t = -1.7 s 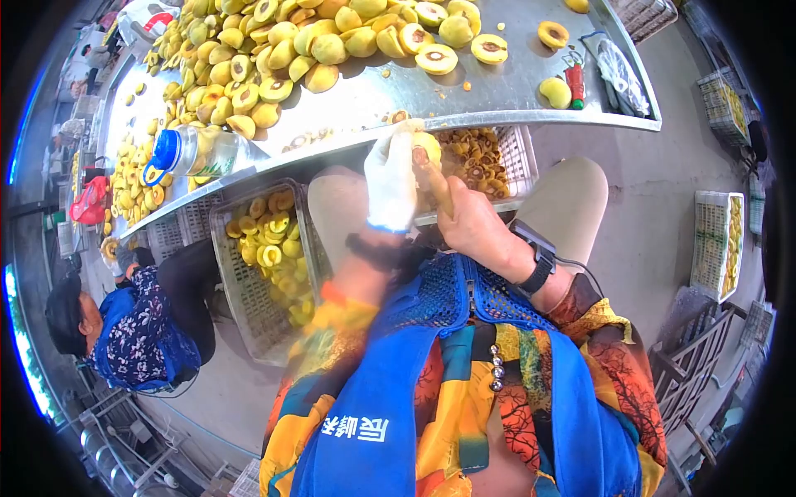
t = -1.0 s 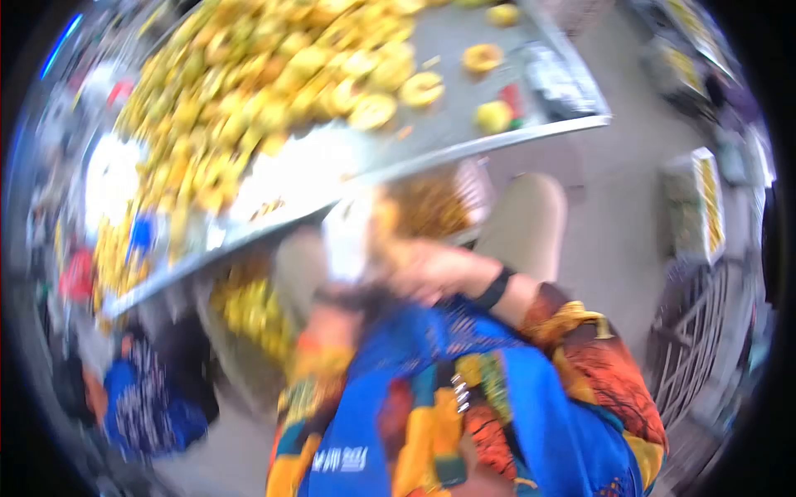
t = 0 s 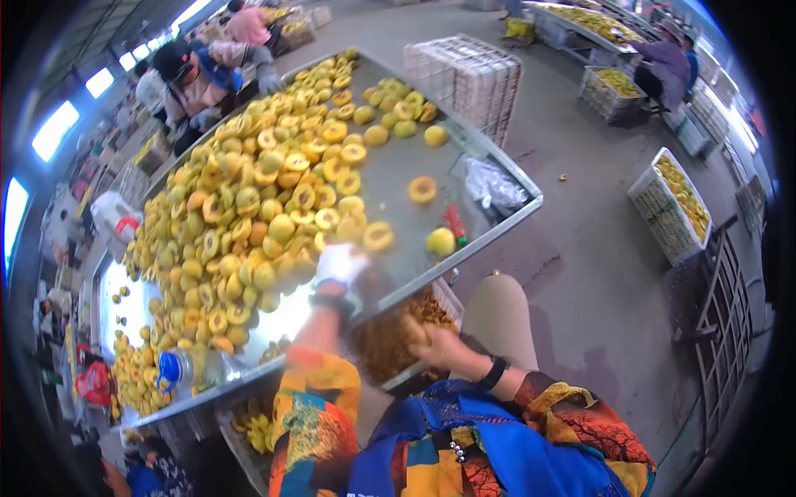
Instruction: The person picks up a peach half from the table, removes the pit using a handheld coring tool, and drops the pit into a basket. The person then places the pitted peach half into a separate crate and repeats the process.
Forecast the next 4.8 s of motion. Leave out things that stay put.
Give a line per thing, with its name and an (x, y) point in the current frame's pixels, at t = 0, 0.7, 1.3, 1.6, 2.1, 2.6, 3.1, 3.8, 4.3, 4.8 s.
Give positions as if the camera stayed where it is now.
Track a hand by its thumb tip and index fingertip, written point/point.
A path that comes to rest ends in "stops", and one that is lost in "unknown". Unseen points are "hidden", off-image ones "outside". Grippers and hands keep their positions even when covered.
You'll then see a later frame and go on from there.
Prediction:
wooden-handled coring tool: (414, 329) (355, 324) (360, 350) (366, 360) (357, 358) (364, 362) (364, 368) (381, 365) (386, 336) (347, 339)
yellow peach half: (338, 288) (333, 327) (344, 328) (346, 340) (341, 339) (343, 341) (346, 342) hidden hidden hidden
yellow peach half: (297, 295) (297, 295) (297, 295) (297, 295) (297, 295) (297, 295) (297, 295) (297, 295) (308, 292) (340, 368)
yellow peach half: (316, 267) (316, 267) (316, 267) (316, 267) (316, 267) (316, 267) (316, 267) (316, 267) (319, 279) (314, 321)
left hand: (368, 260)/(358, 254) (299, 322)/(316, 310) (322, 326)/(333, 318) (321, 318)/(341, 323) (322, 325)/(333, 324) (317, 316)/(336, 325) (320, 323)/(338, 328) (250, 363)/(245, 362) (322, 302)/(313, 289) (317, 342)/(337, 339)
right hand: (410, 347)/(416, 330) (353, 341)/(358, 321) (367, 365)/(366, 352) (369, 373)/(368, 360) (361, 385)/(356, 377) (365, 379)/(364, 370) (369, 389)/(364, 383) (384, 381)/(390, 368) (376, 352)/(378, 341) (349, 354)/(344, 338)

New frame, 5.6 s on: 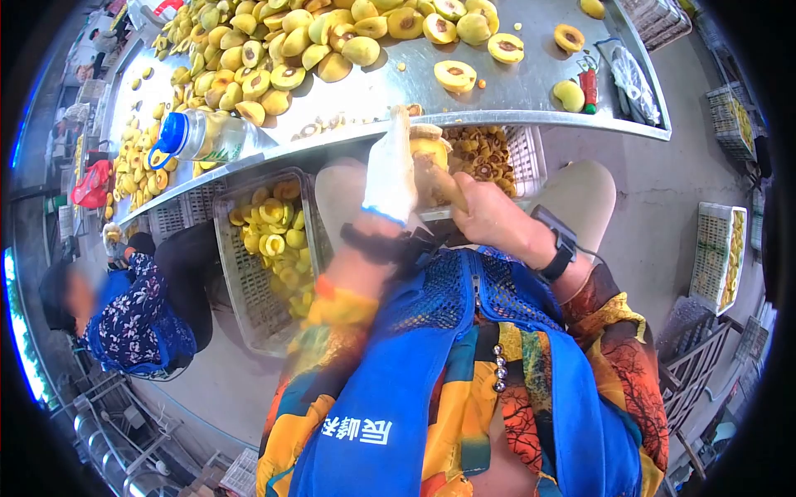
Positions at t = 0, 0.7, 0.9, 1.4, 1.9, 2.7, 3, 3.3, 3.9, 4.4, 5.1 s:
wooden-handled coring tool: (448, 186) (434, 194) (431, 191) (483, 177) (534, 157) (483, 128) (483, 126) (460, 138) (467, 149) (460, 166) (457, 165)
yellow peach half: (428, 152) (339, 173) (266, 204) hidden hidden hidden hidden hidden hidden hidden hidden
yellow peach half: (455, 76) (455, 76) (455, 76) (455, 76) (514, 72) (444, 124) (471, 139) (436, 134) (452, 137) (454, 129) (465, 133)
left hand: (399, 113)/(433, 130) (302, 149)/(332, 151) (227, 190)/(257, 181) (265, 139)/(256, 139) (495, 103)/(495, 63) (408, 110)/(429, 103) (433, 112)/(449, 113) (399, 119)/(424, 113) (420, 120)/(434, 114) (426, 124)/(429, 112) (435, 119)/(445, 118)
right hand: (456, 208)/(438, 176) (434, 230)/(420, 226) (438, 214)/(428, 204) (485, 193)/(493, 184) (518, 167)/(519, 150) (463, 141)/(465, 137) (463, 142)/(463, 128) (450, 150)/(461, 137) (458, 171)/(473, 158) (453, 187)/(472, 180) (467, 190)/(473, 176)

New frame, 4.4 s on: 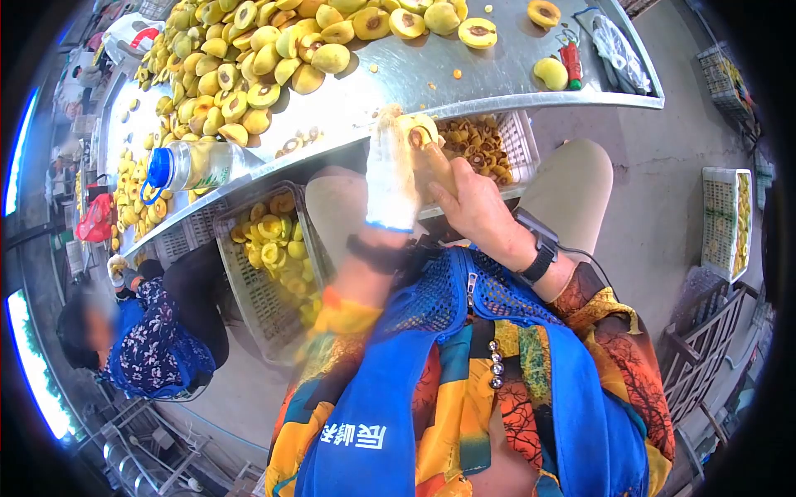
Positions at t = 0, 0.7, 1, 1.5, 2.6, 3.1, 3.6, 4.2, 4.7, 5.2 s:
wooden-handled coring tool: (439, 165) (435, 165) (438, 169) (425, 162) (464, 150) (437, 164) (434, 176) (435, 182) stops
yellow peach half: (418, 133) (421, 140) (417, 125) (408, 142) (400, 148) (415, 136) (426, 142) stops
left hand: (398, 127)/(402, 113) (406, 121)/(417, 118) (414, 125)/(411, 112) (381, 109)/(412, 111) (376, 126)/(395, 116) (385, 130)/(399, 116) (403, 126)/(419, 120) (423, 119)/(432, 125) (404, 116)/(415, 117) (409, 114)/(422, 120)
right hand: (434, 188)/(453, 178) (449, 189)/(454, 174) (436, 189)/(431, 149) (442, 178)/(442, 163) (451, 165)/(464, 134) (435, 186)/(447, 170) (440, 198)/(443, 184) (431, 203)/(431, 194) (412, 202)/(419, 200) (429, 209)/(426, 200)

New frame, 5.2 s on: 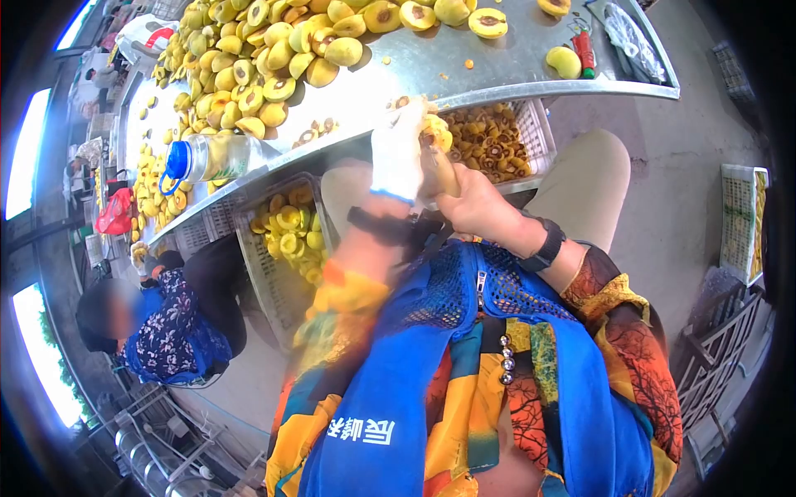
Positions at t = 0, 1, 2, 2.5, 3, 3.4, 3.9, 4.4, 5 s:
wooden-handled coring tool: (443, 170) (444, 173) (440, 180) (441, 183) (438, 185) (428, 186) (418, 188) (445, 164) (384, 195)
yellow peach half: (435, 133) (434, 137) (422, 148) (428, 150) (432, 153) (426, 154) (420, 154) (367, 165) (338, 186)
left hand: (418, 103)/(432, 108) (417, 100)/(431, 106) (406, 111)/(423, 120) (412, 113)/(428, 119) (411, 118)/(432, 126) (402, 116)/(422, 123) (393, 119)/(414, 126) (317, 150)/(354, 140) (284, 174)/(327, 160)
right hand: (441, 197)/(438, 188) (436, 195)/(440, 193) (434, 192)/(436, 181) (434, 207)/(436, 201) (433, 213)/(430, 205) (430, 218)/(423, 212) (421, 223)/(417, 218) (441, 187)/(445, 176) (390, 218)/(400, 204)

